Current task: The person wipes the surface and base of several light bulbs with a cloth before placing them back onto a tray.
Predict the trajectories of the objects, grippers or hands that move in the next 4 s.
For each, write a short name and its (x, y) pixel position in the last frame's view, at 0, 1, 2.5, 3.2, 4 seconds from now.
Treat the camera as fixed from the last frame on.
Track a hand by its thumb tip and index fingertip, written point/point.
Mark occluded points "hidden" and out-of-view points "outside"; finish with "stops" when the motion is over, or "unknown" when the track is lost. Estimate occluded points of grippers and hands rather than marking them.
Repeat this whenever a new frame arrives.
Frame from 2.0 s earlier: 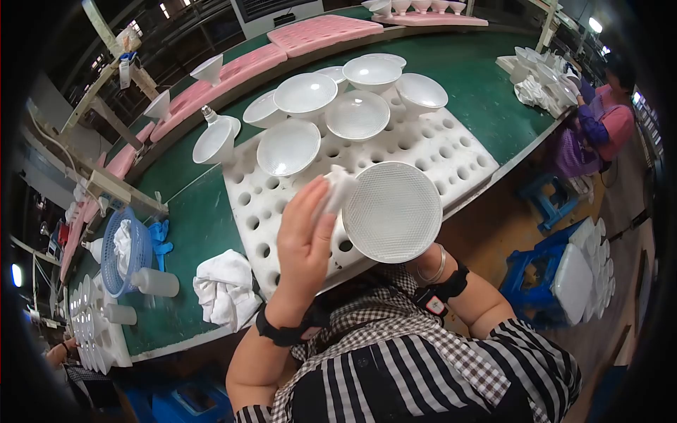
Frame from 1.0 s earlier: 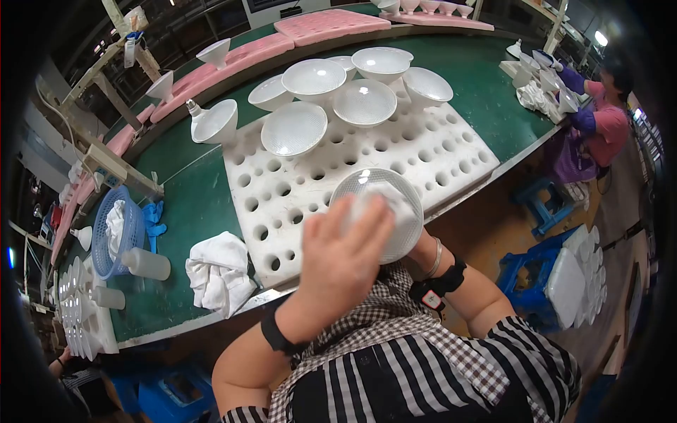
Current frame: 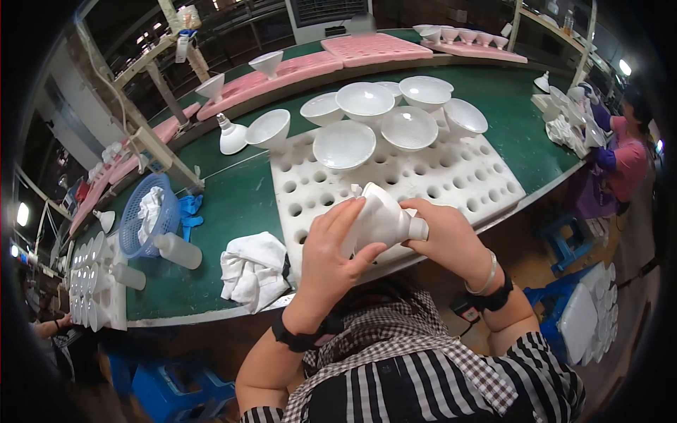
white reflector light bulb: (383, 220) (357, 225) (380, 248) (396, 247) (394, 242)
small white wiping cloth: (354, 217) hidden (319, 210) (322, 200) (341, 203)
left hand: (370, 237)/(357, 202) (326, 227)/(322, 204) (329, 208)/(329, 204) (317, 209)/(322, 187) (343, 212)/(348, 202)
right hand: (404, 240)/(403, 209) (416, 267)/(418, 191) (385, 298)/(416, 196) (433, 205)/(369, 225) (428, 252)/(396, 203)

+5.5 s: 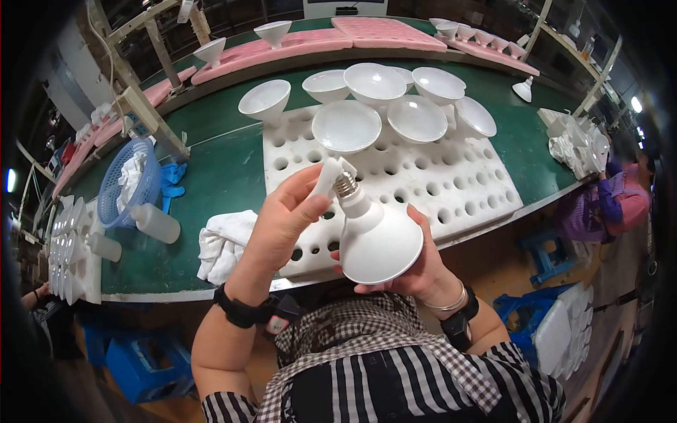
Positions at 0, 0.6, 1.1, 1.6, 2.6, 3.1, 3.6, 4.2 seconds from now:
white reflector light bulb: (377, 237) (374, 226) (376, 234) (372, 221) (370, 205) stops
small white wiping cloth: (330, 178) (361, 214) (313, 194) (314, 170) (340, 176) (296, 196) (345, 174) (335, 179)
left hand: (327, 197)/(330, 169) (357, 243)/(359, 223) (313, 204)/(308, 181) (322, 182)/(329, 180) (339, 210)/(348, 182) (297, 211)/(288, 191) (341, 209)/(352, 181) (325, 217)/(331, 191)
right hand: (413, 200)/(350, 216) (405, 201)/(357, 201) (411, 198)/(350, 206) (402, 255)/(374, 191) (386, 210)/(382, 172) (399, 209)/(386, 175) (392, 210)/(386, 174) (400, 200)/(385, 174)

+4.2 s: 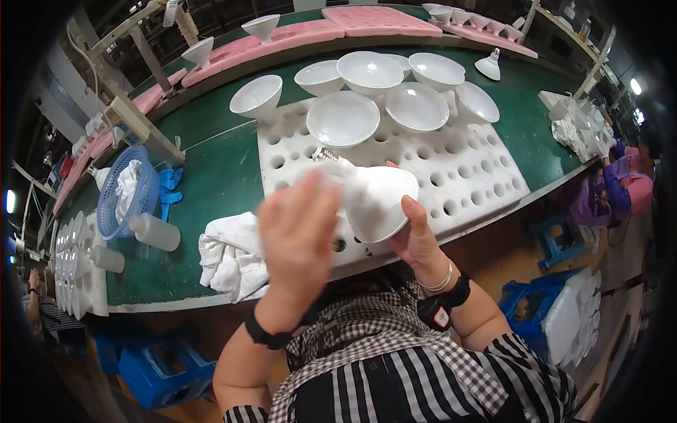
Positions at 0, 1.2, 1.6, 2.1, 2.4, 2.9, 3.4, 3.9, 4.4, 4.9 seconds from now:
white reflector light bulb: (377, 200) (303, 173) (192, 97) (215, 91) (214, 99) stops
small white wiping cloth: (333, 178) (258, 153) (165, 101) (193, 87) (194, 100) (216, 131) (324, 229) (300, 226) (313, 222) (340, 219)
white reflector light bulb: (476, 104) (476, 104) (476, 104) (476, 104) (476, 104) (476, 104) (476, 104) (472, 104) (507, 110) (372, 214)
left hand: (324, 218)/(329, 191) (233, 145)/(251, 146) (167, 100)/(165, 103) (197, 90)/(191, 88) (202, 101)/(193, 99) (219, 138)/(215, 126) (327, 246)/(328, 217) (307, 235)/(298, 210) (319, 234)/(311, 209) (340, 256)/(336, 222)
right hand: (404, 196)/(386, 167) (387, 181)/(365, 175) (399, 199)/(399, 177) (396, 202)/(396, 181) (396, 202)/(396, 182) (426, 184)/(427, 172) (479, 135)/(495, 129) (453, 118)/(479, 115) (487, 116)/(494, 115) (363, 223)/(360, 203)

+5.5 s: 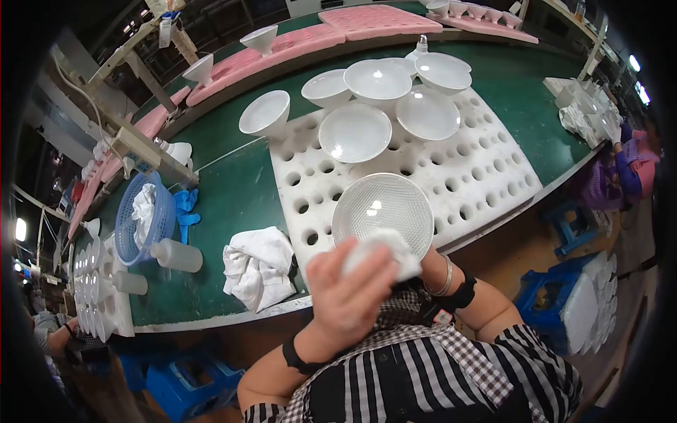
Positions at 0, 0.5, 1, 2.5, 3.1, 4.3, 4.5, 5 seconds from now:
small white wiping cloth: (383, 254) (357, 220) (364, 210) (327, 204) (309, 248) (306, 226) stops
white reflector light bulb: (383, 220) (386, 227) (389, 227) (402, 224) (350, 227) (376, 248) (377, 249) (376, 255)
left hand: (379, 281)/(389, 264) (347, 253)/(347, 229) (354, 244)/(359, 227) (319, 219)/(317, 203) (335, 255)/(320, 222) (342, 269)/(347, 238) (343, 273)/(349, 241) (344, 281)/(352, 250)
right hand: (371, 239)/(366, 216) (368, 242)/(365, 209) (376, 234)/(368, 209) (390, 223)/(370, 194) (358, 238)/(362, 224) (385, 280)/(373, 231) (386, 279)/(373, 233) (389, 279)/(372, 242)

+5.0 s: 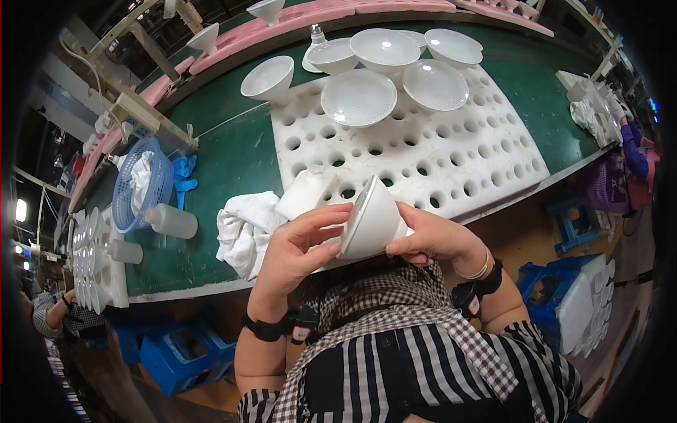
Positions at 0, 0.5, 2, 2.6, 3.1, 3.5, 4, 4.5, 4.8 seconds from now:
white reflector light bulb: (373, 220) (383, 211) (392, 204) (392, 206) (392, 203) (391, 203) (393, 201) (395, 201) (398, 195)
left hand: (338, 247)/(348, 214) (347, 233)/(353, 199) (370, 206)/(381, 176) (370, 208)/(384, 173) (364, 217)/(380, 177) (356, 231)/(375, 183) (362, 224)/(377, 177) (378, 208)/(381, 169) (376, 200)/(378, 180)
right hand: (386, 248)/(370, 211) (389, 251)/(384, 187) (392, 245)/(390, 195) (394, 240)/(385, 184) (397, 243)/(389, 199) (399, 243)/(388, 199) (399, 241)/(387, 202) (397, 240)/(389, 202) (398, 235)/(390, 205)

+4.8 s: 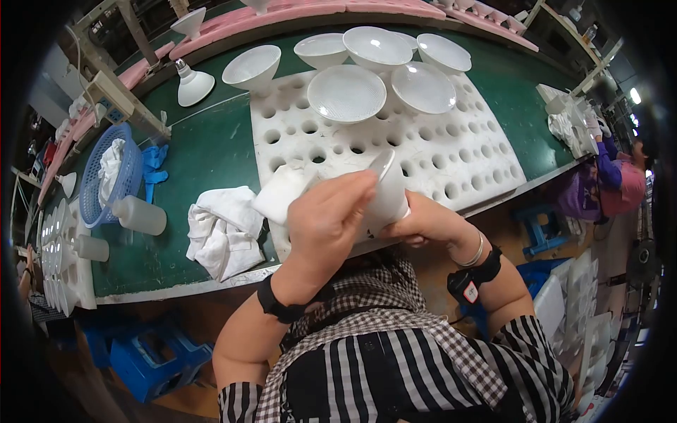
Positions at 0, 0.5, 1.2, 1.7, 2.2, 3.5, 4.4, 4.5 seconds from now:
white reflector light bulb: (385, 195) (384, 195) (382, 205) (378, 204) (378, 208) (380, 214) stops
left hand: (366, 199)/(369, 178) (383, 192)/(380, 156) (352, 220)/(358, 197) (342, 227)/(352, 197) (368, 203)/(374, 170) (359, 240)/(380, 181) (341, 255)/(344, 218) (327, 260)/(336, 230)
right hand: (383, 235)/(372, 204) (376, 237)/(374, 201) (398, 242)/(380, 238) (385, 245)/(373, 212) (377, 241)/(370, 197) (384, 246)/(374, 205) (387, 253)/(376, 218) (385, 257)/(378, 222)

